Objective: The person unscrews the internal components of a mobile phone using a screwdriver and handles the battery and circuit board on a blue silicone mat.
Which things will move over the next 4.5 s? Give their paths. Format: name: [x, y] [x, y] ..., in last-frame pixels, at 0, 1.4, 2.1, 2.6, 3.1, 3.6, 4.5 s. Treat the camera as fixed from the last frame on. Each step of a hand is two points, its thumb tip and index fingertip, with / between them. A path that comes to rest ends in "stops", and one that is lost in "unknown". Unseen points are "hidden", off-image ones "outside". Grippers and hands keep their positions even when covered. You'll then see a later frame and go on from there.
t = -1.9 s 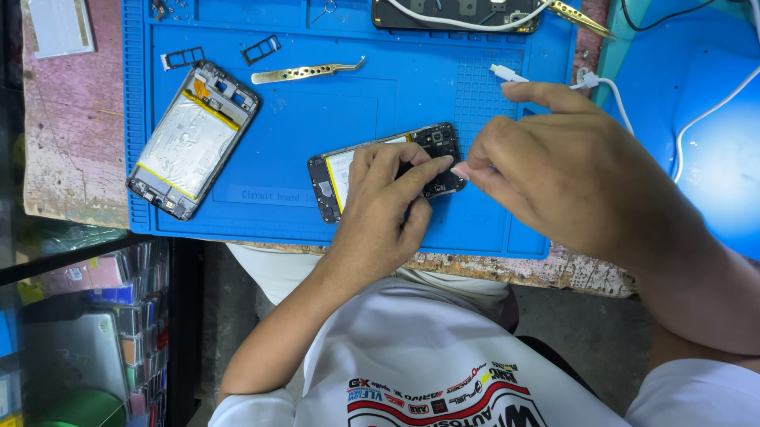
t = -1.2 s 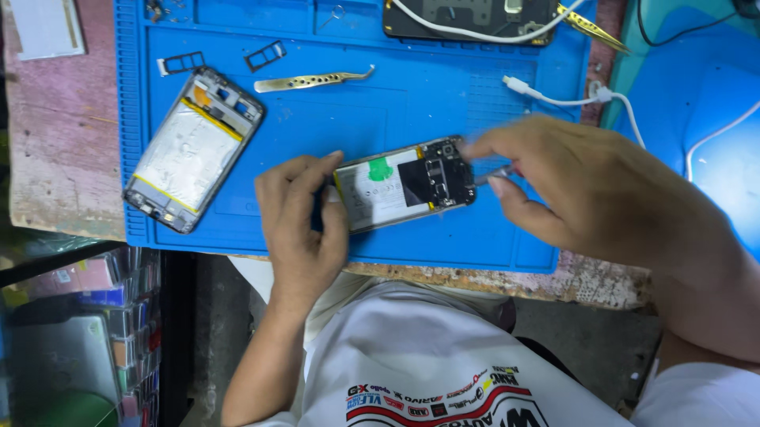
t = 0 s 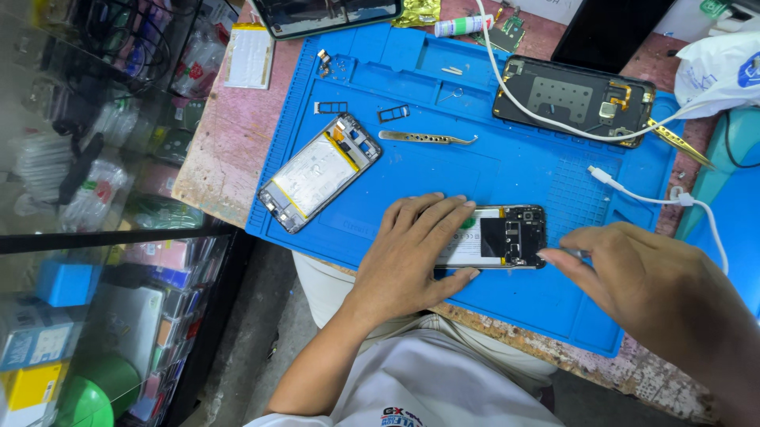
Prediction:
silver precision screwdriver: [572, 254] [563, 255] [596, 220] [567, 226] [592, 225] [585, 228] [583, 225]
right hand: [557, 275]/[584, 246] [558, 268]/[581, 254] [572, 227]/[600, 215] [558, 244]/[566, 200] [570, 233]/[592, 197] [574, 230]/[579, 207] [582, 233]/[585, 216]

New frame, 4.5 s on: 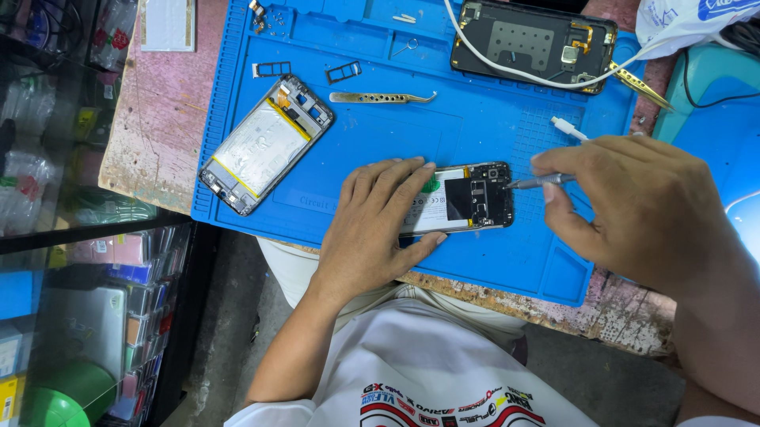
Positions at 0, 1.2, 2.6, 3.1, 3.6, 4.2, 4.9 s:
silver precision screwdriver: [546, 180] [566, 167] [578, 148] stops
left hand: [441, 240]/[430, 166] [443, 235]/[433, 158] [241, 24]/[237, 9] [269, 5]/outside outside outside outside
right hand: [545, 189]/[548, 170] [553, 186]/[563, 140] [560, 152]/[586, 129] [558, 151]/[581, 129] [558, 150]/[583, 126] [555, 157]/[582, 136] [556, 158]/[583, 139]

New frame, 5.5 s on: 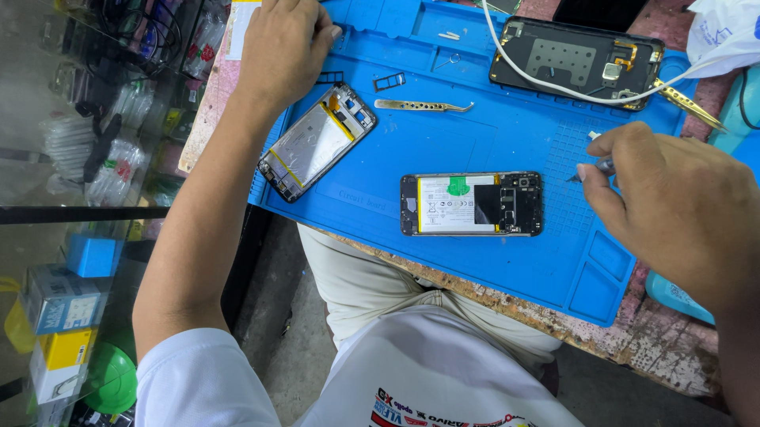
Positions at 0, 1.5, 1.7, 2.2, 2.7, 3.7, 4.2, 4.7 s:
opened phone with green battery tab: [471, 204] [471, 204] [471, 204] [471, 204] [471, 204] [483, 188] [481, 179] [478, 186]
silver precision screwdriver: [602, 167] [611, 166] [606, 163] [573, 177] [573, 187] [572, 180] [571, 183] [580, 168]
left hand: [331, 34]/[319, 29] [334, 17]/[327, 30] [399, 95]/[400, 100] [475, 154]/[493, 160] [475, 161]/[489, 170] [480, 212]/[512, 182] [492, 222]/[522, 190] [516, 204]/[547, 174]
right hand: [582, 171]/[605, 149] [587, 166]/[615, 152] [587, 160]/[613, 153] [581, 194]/[616, 181] [570, 201]/[602, 209] [544, 187]/[576, 170] [543, 190]/[573, 183] [557, 169]/[586, 167]

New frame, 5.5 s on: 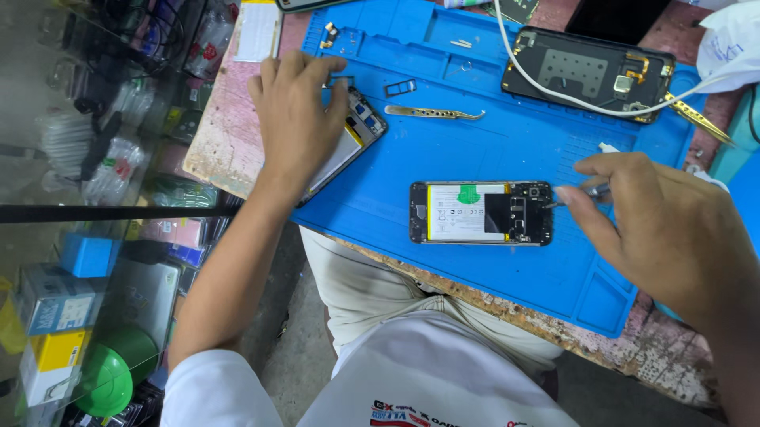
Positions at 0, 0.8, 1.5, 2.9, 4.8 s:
opened phone with green battery tab: [481, 213] [481, 213] [481, 213] [460, 228] [449, 222]
silver precision screwdriver: [594, 192] [579, 192] [559, 205] [574, 201] hidden
left hand: [344, 83]/[344, 66] [339, 30]/[331, 30] [372, 42]/[355, 39] [404, 187]/[403, 183] [469, 175]/[481, 189]
right hand: [569, 205]/[591, 172] [562, 208]/[585, 177] [555, 217]/[551, 180] [555, 205]/[574, 172] unknown

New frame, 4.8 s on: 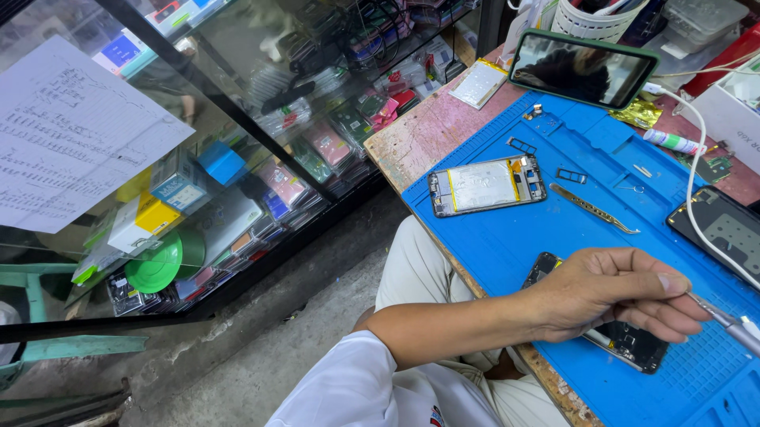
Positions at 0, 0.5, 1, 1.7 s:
opened phone with green battery tab: [600, 325] [600, 325] [636, 312] [631, 315]
silver precision screwdriver: hidden outside [749, 371] [739, 370]
left hand: [656, 284]/[660, 303] [657, 318]/[666, 317] [633, 362]/[677, 354] [626, 369]/[672, 355]

